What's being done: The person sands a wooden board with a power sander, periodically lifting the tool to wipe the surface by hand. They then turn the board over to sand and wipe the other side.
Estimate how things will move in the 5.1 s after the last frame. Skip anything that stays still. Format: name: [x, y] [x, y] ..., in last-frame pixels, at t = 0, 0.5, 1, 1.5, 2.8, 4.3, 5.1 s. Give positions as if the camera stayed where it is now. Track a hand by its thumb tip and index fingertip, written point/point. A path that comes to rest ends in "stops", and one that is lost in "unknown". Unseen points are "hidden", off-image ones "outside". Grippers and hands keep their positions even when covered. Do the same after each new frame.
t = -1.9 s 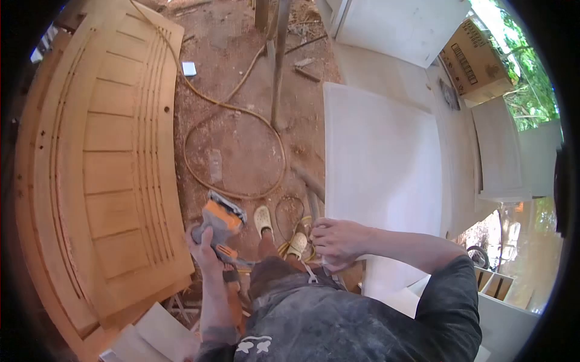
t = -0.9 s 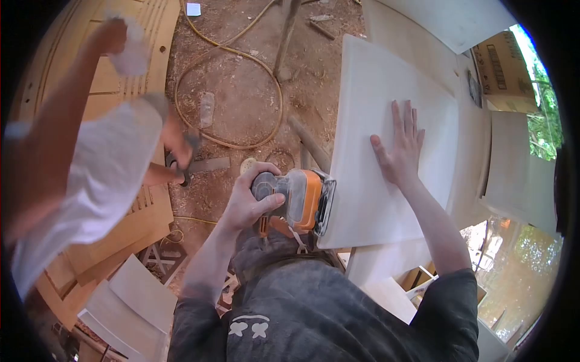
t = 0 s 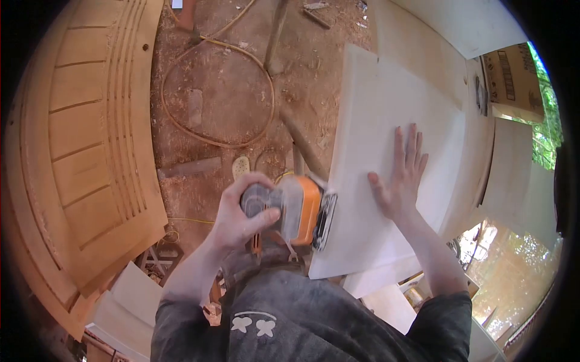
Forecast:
orange and gray power sander: [290, 209] [311, 42] [309, 80] [308, 132] [304, 137] [298, 163] [290, 206]
white wooden board: [399, 170] [399, 165] [400, 164] hidden [390, 174] [405, 160] [403, 149]
left hand: [280, 214]/[269, 187] [301, 26]/[294, 17] [296, 71]/[285, 50] [294, 126]/[282, 94] [287, 131]/[280, 102] [284, 158]/[282, 126] [277, 205]/[269, 175]

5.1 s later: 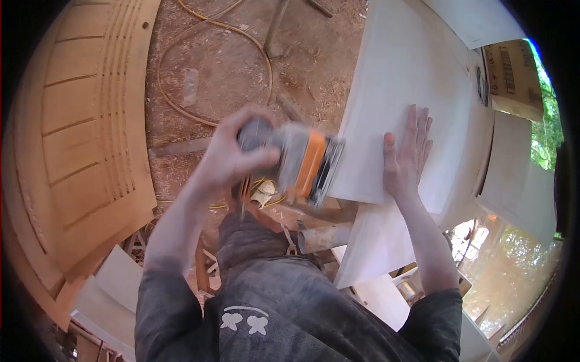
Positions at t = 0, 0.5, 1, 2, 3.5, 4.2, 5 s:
orange and gray power sander: [295, 160] [325, 54] outside [312, 212] [374, 50] [251, 194] [293, 139]
white wooden board: [413, 112] [414, 99] [417, 94] [425, 132] [427, 115] [421, 119] [419, 93]
left hand: [279, 156]/[272, 126] [314, 42]/[303, 24] outside [291, 235]/[301, 205] [359, 52]/[370, 24] [231, 185]/[239, 159] [278, 117]/[292, 106]
right hand: [379, 135]/[415, 107] [371, 139]/[412, 104] [369, 142]/[411, 104] [379, 138]/[417, 109] [379, 139]/[416, 106] [382, 103]/[418, 80] [377, 103]/[414, 74]

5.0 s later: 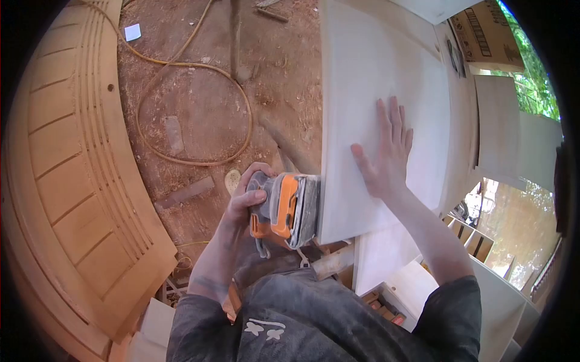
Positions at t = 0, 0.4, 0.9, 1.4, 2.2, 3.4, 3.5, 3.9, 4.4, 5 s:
orange and gray power sander: [281, 205] [278, 91] [277, 11] [277, 125] [239, 305] [173, 272] [173, 272] [220, 280] [212, 264] [230, 281]
white wooden board: [390, 123] [391, 103] [390, 102] [394, 118] [414, 161] [382, 194] [371, 202] [362, 214] [371, 195] [368, 195]
left hand: [262, 194]/[272, 171] [252, 78]/[263, 67] [255, 2]/outside [254, 119]/[263, 98] [215, 313]/[215, 287] [153, 289]/[152, 262] [151, 293]/[148, 267] [210, 295]/[191, 277] [199, 279]/[179, 253] [219, 301]/[199, 275]
right hand: [350, 145]/[382, 102] [349, 149]/[382, 100] [349, 151]/[381, 100] [351, 147]/[382, 102] [316, 178]/[329, 177] [272, 168]/[285, 166] [262, 205]/[275, 200] [261, 200]/[272, 198] [260, 195]/[272, 192] [264, 197]/[274, 199]

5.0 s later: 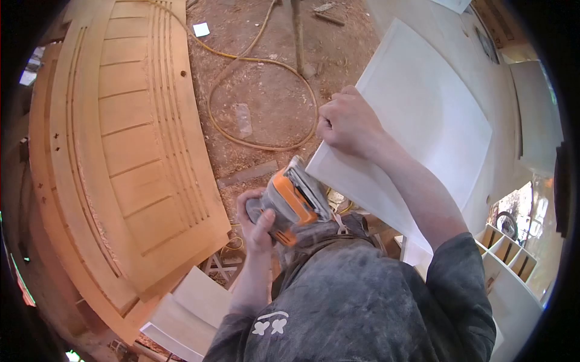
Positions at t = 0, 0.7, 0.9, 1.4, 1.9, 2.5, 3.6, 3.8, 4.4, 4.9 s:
orange and gray power sander: [286, 199] [283, 203] [275, 183] [247, 158] [236, 185] [282, 181] [312, 107] [308, 46] [310, 60] [309, 51]
white wooden board: [410, 125] [407, 137] [410, 131] [390, 131] [383, 128] [397, 106] [405, 92] [406, 90] [405, 85] [403, 86]
left hand: [271, 214]/[258, 193] [271, 214]/[256, 193] [261, 190]/[250, 168] [230, 159]/[232, 147] [222, 188]/[223, 177] [264, 185]/[262, 168] [299, 105]/[289, 93] [294, 40]/[285, 32] [297, 57]/[287, 48] [296, 50]/[288, 42]
right hand: [326, 122]/[335, 127] [323, 121]/[333, 125] [325, 120]/[333, 125] [345, 88]/[358, 91] [355, 132]/[356, 127] [339, 109]/[343, 103] unknown

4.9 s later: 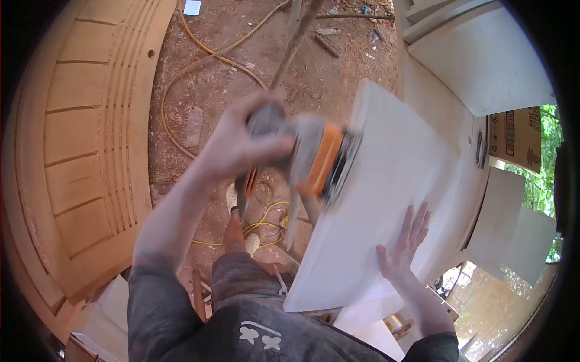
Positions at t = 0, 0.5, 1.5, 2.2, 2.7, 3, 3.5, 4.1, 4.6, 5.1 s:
orange and gray power sander: [308, 152] [330, 75] [256, 295] [334, 73] [268, 274] [247, 323] [234, 314] [257, 313] [247, 299] [269, 315]
white wooden board: [387, 205] [384, 207] [379, 226] [377, 213] [380, 226] [379, 226] [337, 305] [345, 294] [379, 227] [387, 216]
left hand: [292, 148]/[284, 117] [317, 60]/[311, 43] [244, 296]/[239, 270] [322, 45]/[318, 36] [253, 274]/[248, 245] [238, 327]/[231, 300] [224, 315]/[217, 301] [254, 321]/[237, 307] [234, 302]/[227, 277] [256, 326]/[257, 309]

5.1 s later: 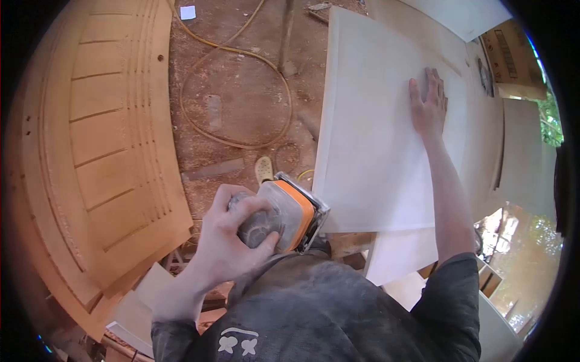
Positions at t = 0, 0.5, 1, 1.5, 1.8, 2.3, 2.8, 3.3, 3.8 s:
orange and gray power sander: [283, 217] [308, 134] [315, 3] [315, 88] [300, 244] [252, 247] [273, 220] [279, 169] [294, 40]
white wooden board: [399, 131] [396, 126] [399, 121] [396, 130] [396, 133] [395, 131] [390, 132] [394, 122] [398, 109]
left hand: [270, 235]/[268, 206] [294, 151]/[296, 116] outside [304, 85]/[294, 56] [285, 264]/[285, 242] [236, 247]/[236, 219] [253, 208]/[265, 188] [259, 152]/[274, 138] [272, 30]/[287, 26]
right hand: [411, 81]/[429, 68] [410, 82]/[429, 68] [412, 82]/[429, 68] [411, 81]/[431, 68] [411, 80]/[431, 68] [407, 85]/[429, 71] [398, 100]/[421, 81] stops

